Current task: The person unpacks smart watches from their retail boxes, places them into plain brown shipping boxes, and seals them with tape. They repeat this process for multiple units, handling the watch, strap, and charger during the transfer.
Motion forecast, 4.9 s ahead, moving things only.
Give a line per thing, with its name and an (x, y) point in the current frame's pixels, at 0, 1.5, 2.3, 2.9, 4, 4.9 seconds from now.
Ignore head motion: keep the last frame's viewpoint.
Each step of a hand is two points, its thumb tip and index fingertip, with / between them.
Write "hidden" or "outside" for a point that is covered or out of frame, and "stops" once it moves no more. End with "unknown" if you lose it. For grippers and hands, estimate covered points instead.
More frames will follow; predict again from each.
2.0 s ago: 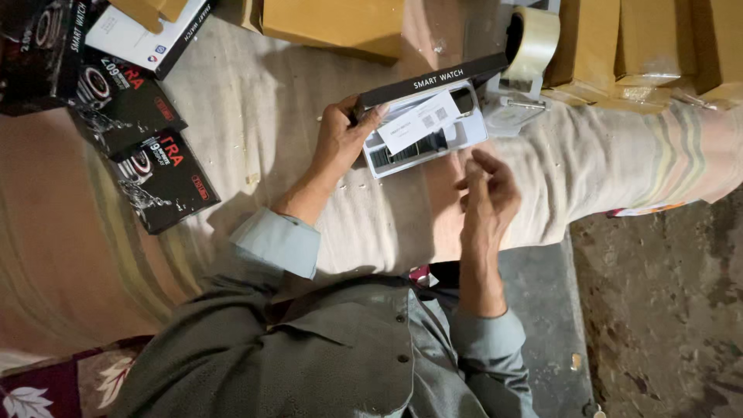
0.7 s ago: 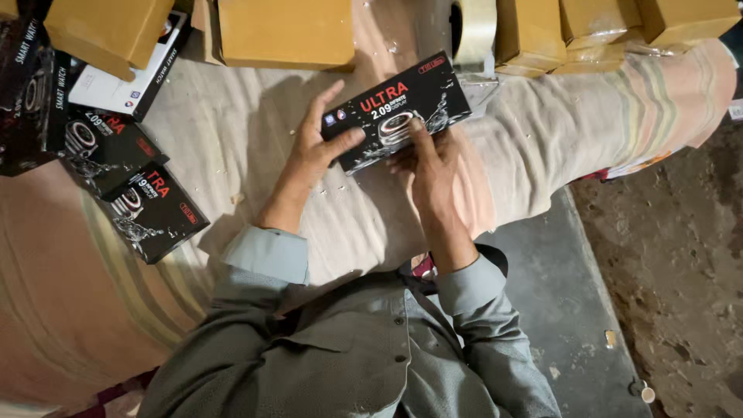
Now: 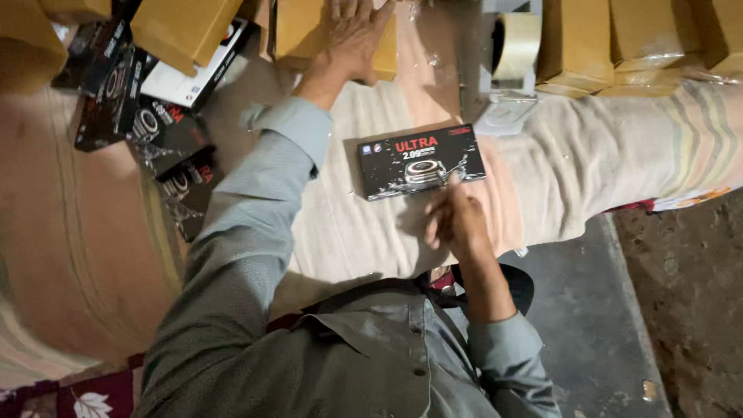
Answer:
black smart watch retail box: (420, 161) (420, 161) (420, 161) (408, 180) (465, 160) (543, 177)
brown cardboard shipping box: (329, 35) (408, 141) (386, 145) (375, 146) (333, 125) (361, 140)
left hand: (372, 85)/outside (410, 182)/(430, 97) (421, 89)/(412, 83) (403, 94)/(393, 82) (384, 73)/(374, 68) (405, 75)/(394, 68)
right hand: (453, 180)/(432, 210) (452, 144)/(436, 138) (438, 175)/(432, 169) (413, 171)/(453, 151) (505, 187)/(508, 182) (583, 224)/(599, 215)

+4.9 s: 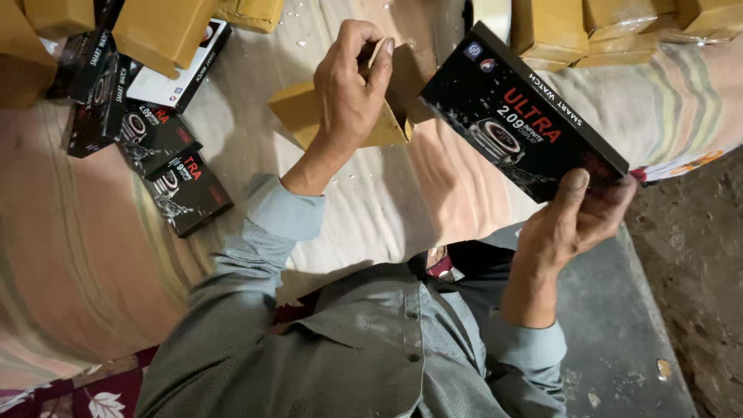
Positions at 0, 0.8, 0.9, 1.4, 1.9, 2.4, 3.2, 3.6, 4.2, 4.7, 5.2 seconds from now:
black smart watch retail box: (522, 116) (469, 108) (442, 98) (365, 88) hidden hidden hidden hidden hidden hidden hidden
brown cardboard shipping box: (348, 107) (339, 113) (338, 111) (350, 90) (364, 105) (364, 106) (357, 103) (360, 106) (367, 107) stops
clear tape roll: (491, 16) (491, 16) (491, 16) (491, 16) (491, 16) (491, 16) (491, 16) (491, 16) (491, 16) (512, 36) (500, 39)
strip of clear tape: hidden hidden hidden hidden hidden hidden hidden hidden (502, 67) (511, 79) (506, 94)
left hand: (388, 42)/(375, 36) (363, 33)/(361, 40) (361, 31)/(360, 38) (372, 53)/(364, 52) (409, 147)/(398, 53) (403, 143)/(407, 60) (404, 126)/(421, 82) (438, 128)/(432, 69) (475, 101)/(458, 103) (470, 103)/(460, 95) (474, 108)/(455, 100)
right hand: (580, 171)/(597, 161) (537, 99)/(588, 65) (502, 84)/(551, 42) (380, 116)/(400, 69) (418, 106)/(424, 78) (436, 111)/(432, 92) (395, 126)/(430, 86) (526, 97)/(528, 93) (508, 62)/(508, 72) (513, 88)/(505, 99) (505, 103)/(499, 114)

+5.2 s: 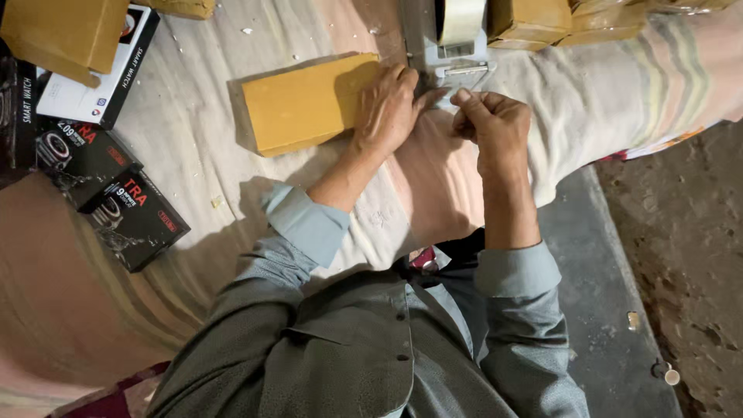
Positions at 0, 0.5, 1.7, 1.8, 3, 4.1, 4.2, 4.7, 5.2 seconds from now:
brown cardboard shipping box: (313, 103) (313, 103) (269, 120) (269, 120) (308, 98) (314, 75) (317, 72) (326, 89) (288, 89)
strip of clear tape: (463, 81) (446, 111) (340, 116) (340, 116) (332, 60) hidden hidden hidden hidden
left hand: (431, 95)/(410, 86) (431, 89)/(409, 78) (342, 153)/(297, 107) (341, 152)/(295, 104) (358, 123)/(263, 53) (307, 36)/(294, 43) (302, 41)/(290, 36) (346, 67)/(319, 19) (263, 42)/(243, 20)
right hand: (463, 92)/(457, 103) (444, 118)/(442, 127) (341, 133)/(349, 74) (339, 133)/(350, 76) (372, 82)/(378, 49) (356, 32)/(377, 36) (360, 33)/(375, 32) (393, 74)/(369, 75) (319, 37)/(339, 56)

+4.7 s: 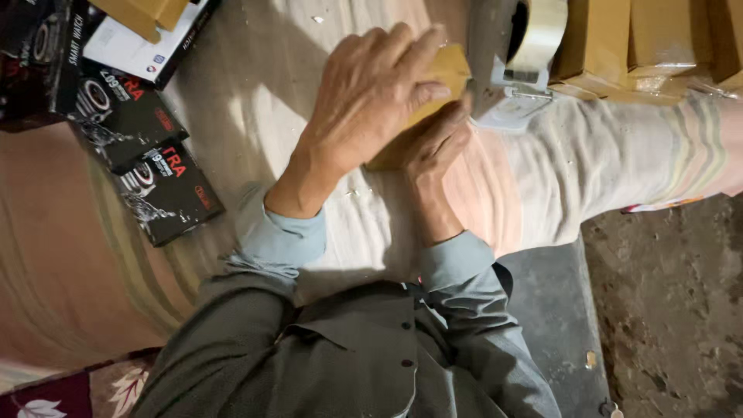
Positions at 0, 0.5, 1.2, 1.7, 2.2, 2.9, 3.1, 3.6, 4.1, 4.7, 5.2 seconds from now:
brown cardboard shipping box: (420, 104) (361, 84) (370, 82) (376, 60) (370, 77) (361, 78) (371, 86) (363, 90) (366, 93) (377, 126) outside
left hand: (447, 88)/(437, 32) (345, 26)/outside (345, 37)/(330, 26) (350, 126)/(356, 24) (326, 46)/(295, 3) (347, 65)/(336, 31) (364, 69)/(332, 52) (360, 51)/(338, 46) (355, 78)/(330, 40) (341, 46)/(326, 31) (367, 74)/(354, 64)
right hand: (474, 102)/(444, 93) (402, 38)/(411, 61) (392, 74)/(427, 38) (382, 108)/(424, 51) (435, 42)/(447, 40) (357, 70)/(379, 28) (377, 87)/(406, 46) (367, 78)/(388, 47) (381, 65)/(397, 60) (438, 132)/(436, 124) outside

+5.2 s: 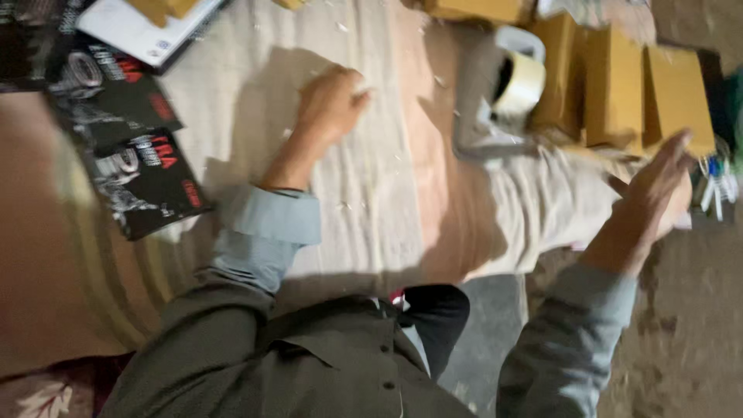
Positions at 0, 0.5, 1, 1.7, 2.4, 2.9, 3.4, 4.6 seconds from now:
black smart watch retail box: (151, 26) (151, 26) (195, 26) (371, 87) (375, 88) (371, 92) (360, 81) (243, 85)
white plastic tray: hidden hidden hidden hidden hidden (383, 99) (380, 109) (441, 131)
long black ribbed watch strap: hidden hidden hidden hidden hidden hidden (380, 120) (404, 157)
left hand: (372, 94)/(359, 84) (388, 104)/(385, 96) (366, 87)/(369, 73) (374, 60)/(382, 29) (372, 65)/(382, 37) (383, 72)/(361, 28) (377, 70)/(352, 34) (310, 56)/(280, 17)
right hand: (678, 152)/(689, 146) (264, 105)/(274, 94) (236, 24)/(244, 34) (383, 113)/(391, 94) (385, 108)/(387, 91) (397, 121)/(396, 100) (396, 128)/(387, 123) (415, 167)/(463, 122)

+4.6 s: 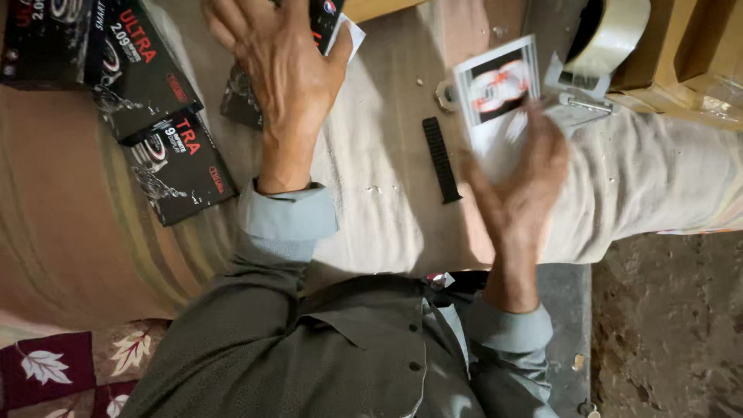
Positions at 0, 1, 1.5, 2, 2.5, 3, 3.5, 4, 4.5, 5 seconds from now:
white plastic tray: (502, 110) (411, 95) (423, 104) (425, 105) (426, 109) (425, 113) (424, 117) (419, 115) (421, 124) (426, 114)
smart watch body: (448, 95) (482, 92) (462, 109) (459, 113) (498, 129) (492, 124) (479, 121) (463, 124) (426, 64) (421, 60)
white paper leaflet: (348, 37) (344, 50) stops
left hand: (345, 23)/outside (390, 28)/(382, 42) (408, 36)/(402, 52) (411, 39)/(409, 52) (413, 42)/(403, 60) (416, 47)/(404, 65) (415, 51)/(409, 55) (411, 51)/(410, 62) (413, 57)/(411, 35) (413, 55)/(414, 31)
right hand: (467, 153)/(531, 99) (519, 84)/(483, 78) (547, 98)/(460, 89) (542, 102)/(461, 90) (531, 111)/(474, 99) (527, 115)/(472, 102) (457, 125)/(490, 79) (457, 120)/(483, 103) (459, 48)/(451, 60) (446, 108)/(438, 70)

